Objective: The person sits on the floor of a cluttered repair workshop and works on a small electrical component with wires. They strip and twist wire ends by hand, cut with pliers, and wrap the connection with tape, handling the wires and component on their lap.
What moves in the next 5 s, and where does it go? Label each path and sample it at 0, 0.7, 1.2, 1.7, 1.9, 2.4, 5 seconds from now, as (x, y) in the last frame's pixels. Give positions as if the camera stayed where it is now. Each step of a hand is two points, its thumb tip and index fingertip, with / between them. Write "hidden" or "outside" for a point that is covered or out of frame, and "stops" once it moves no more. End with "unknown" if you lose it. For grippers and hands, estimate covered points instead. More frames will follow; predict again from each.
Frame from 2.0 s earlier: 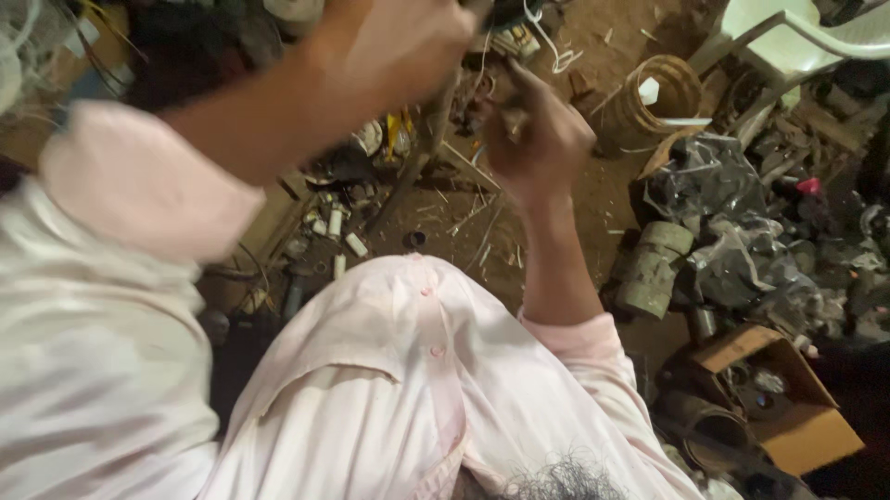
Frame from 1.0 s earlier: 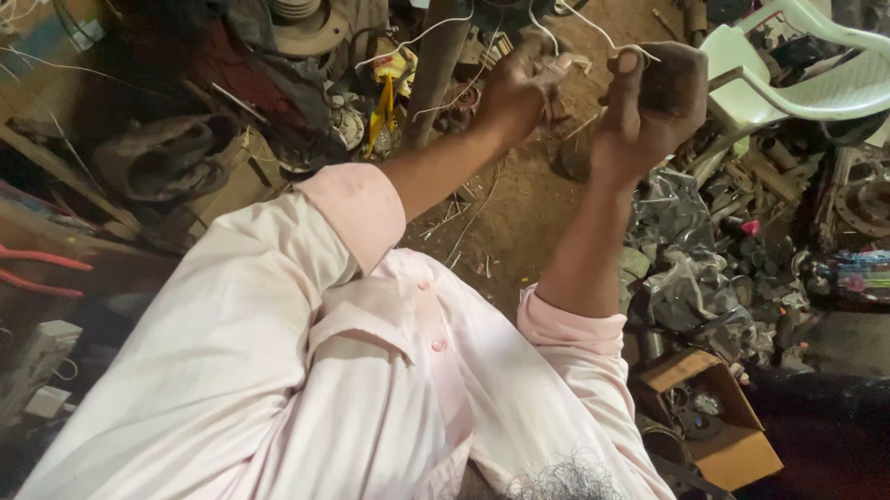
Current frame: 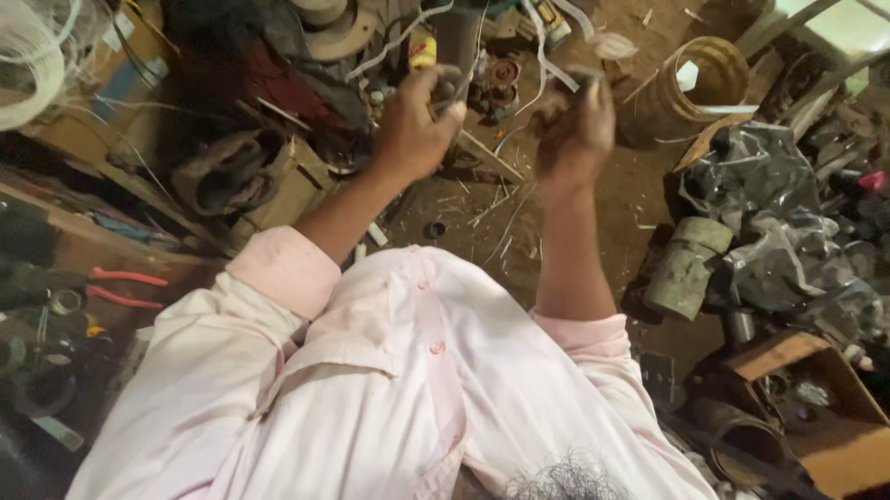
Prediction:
long looped white wire: (581, 25) (581, 25) (566, 12) hidden hidden hidden hidden
left hand: (461, 104)/(456, 76) (513, 112)/(514, 91) (476, 95)/(464, 65) (453, 98)/(445, 77) (443, 96)/(452, 26) (439, 47)/(448, 3) (448, 75)/(465, 46)
right hand: (600, 81)/(592, 70) (564, 85)/(564, 73) (606, 41)/(617, 26) unknown

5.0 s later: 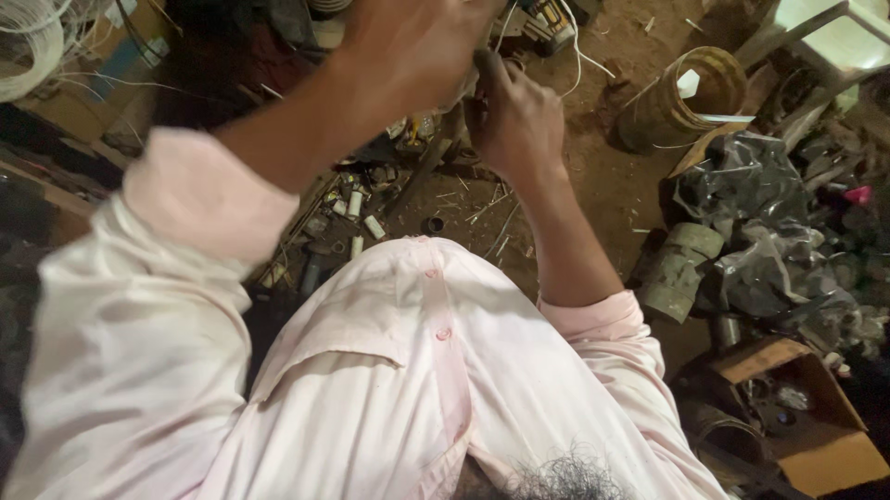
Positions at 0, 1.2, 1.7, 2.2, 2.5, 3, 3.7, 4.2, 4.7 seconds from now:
white lead wire: (576, 56) (576, 56) (576, 56) (575, 48) (566, 27) (552, 41) (548, 26) outside (572, 38)
wavy white wire: hidden (424, 23) (418, 52) (428, 58) stops
left hand: (457, 52)/(477, 21) (374, 85)/(376, 72) (356, 106)/(357, 83) (555, 136)/(582, 89) (571, 90)/(586, 74) (529, 112)/(540, 79) (508, 63)/(498, 27) (573, 47)/(573, 14) (552, 78)/(581, 36)
right hand: (474, 96)/(479, 42) (481, 128)/(494, 77) (452, 45)/outside (576, 111)/(588, 88) (601, 88)/(597, 90) (553, 113)/(555, 95) (554, 92)/(552, 85) (555, 100)/(560, 105) (623, 75)/(621, 78)

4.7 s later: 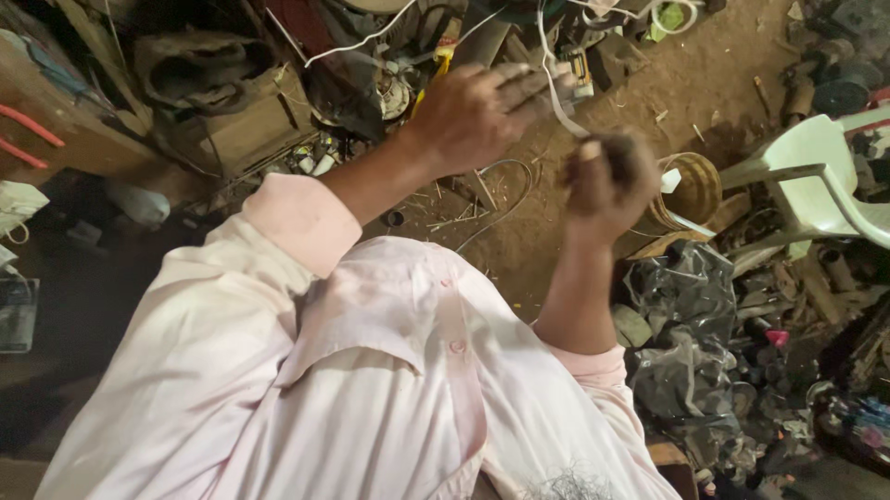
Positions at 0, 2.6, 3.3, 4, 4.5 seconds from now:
white lead wire: (553, 86) (510, 83) (498, 86) (536, 60) (552, 71)
right hand: (589, 141)/(587, 144) (514, 155)/(516, 153) (504, 159)/(507, 154) (569, 136)/(564, 135) (554, 130)/(551, 132)

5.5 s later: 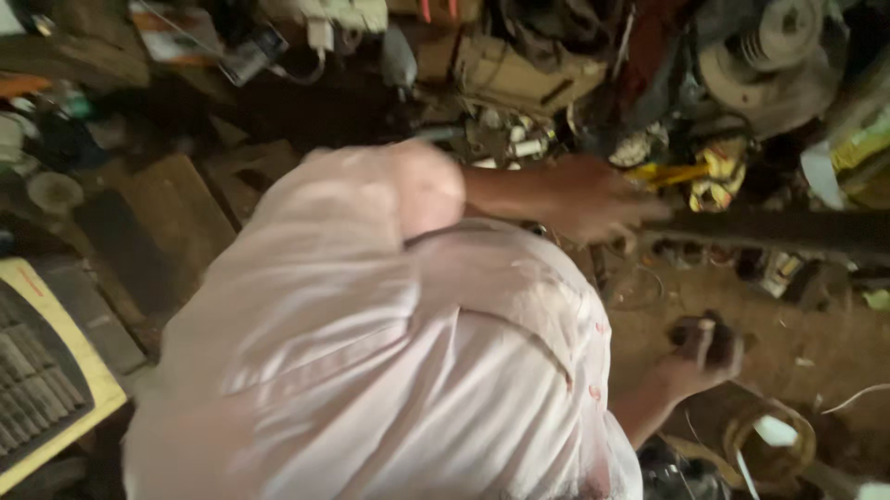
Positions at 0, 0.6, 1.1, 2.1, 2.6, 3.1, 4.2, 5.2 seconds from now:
long flat metal blade: hidden hidden hidden (608, 226) outside outside outside outside
white lead wire: hidden hidden hidden hidden (852, 431) outside outside outside
left hand: (613, 239)/(658, 214) outside unknown
right hand: (714, 317)/(722, 317) (610, 212)/(612, 206) (577, 180)/(580, 175) (784, 331)/(778, 276) outside outside outside outside

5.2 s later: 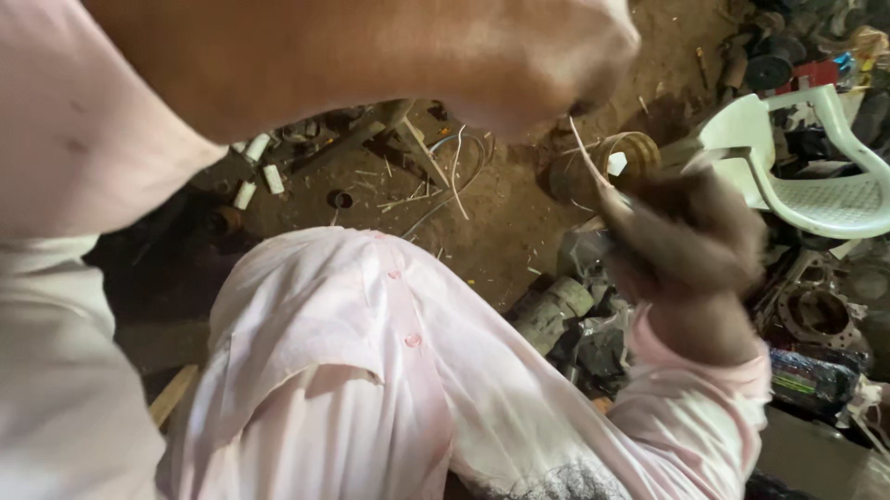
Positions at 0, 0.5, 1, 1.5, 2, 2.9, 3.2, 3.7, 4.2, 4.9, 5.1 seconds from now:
long flat metal blade: (674, 164) (520, 196) (511, 218) (676, 228) (549, 195) (524, 202) (515, 204) (497, 233) (460, 256) (534, 247) (562, 251)
white lead wire: (587, 156) (584, 124) (575, 116) (580, 128) (576, 132) (570, 140) stops
short white lead wire: (456, 174) (456, 174) (456, 174) (456, 174) (456, 174) (512, 220) (482, 215) (502, 211) (566, 223) (620, 195) (649, 193)
left hand: (551, 111)/(548, 111) (540, 104)/(533, 84) (531, 98)/(529, 82) (528, 108)/(544, 92) (414, 151)/(430, 139) (463, 155)/(465, 149) (455, 145)/(453, 144) (471, 149)/(469, 146) (509, 164)/(522, 152) (571, 162)/(577, 159) (593, 159)/(598, 158)
right hand: (612, 223)/(631, 189) (589, 132)/(581, 71) (597, 140)/(595, 99) (728, 240)/(742, 225) (516, 213)/(564, 179) (540, 262)/(560, 226) (497, 202)/(544, 177) (514, 234)/(532, 210) (527, 223)/(551, 170) (612, 197)/(615, 175) (651, 219)/(651, 203)

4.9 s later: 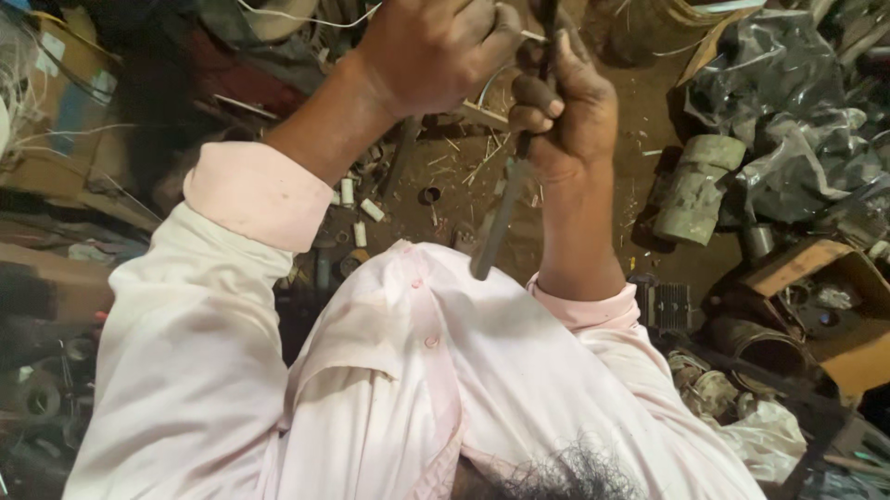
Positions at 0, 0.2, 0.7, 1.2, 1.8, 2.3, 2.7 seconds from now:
long flat metal blade: (519, 160) (569, 141) (731, 133) hidden hidden hidden hidden
white lead wire: (340, 29) (340, 29) (340, 29) hidden hidden outside outside
short white lead wire: (533, 36) (583, 3) outside hidden hidden outside outside
left hand: (479, 38)/(484, 29) (510, 13)/(515, 7) (499, 152)/(509, 104) (221, 366)/(212, 371) (249, 289)/(209, 262) (515, 68)/(542, 21) (530, 3)/outside
right hand: (573, 39)/(560, 9) (661, 26)/(649, 6) (744, 95)/(728, 42) (290, 207)/(281, 192) (396, 226)/(398, 213) outside outside

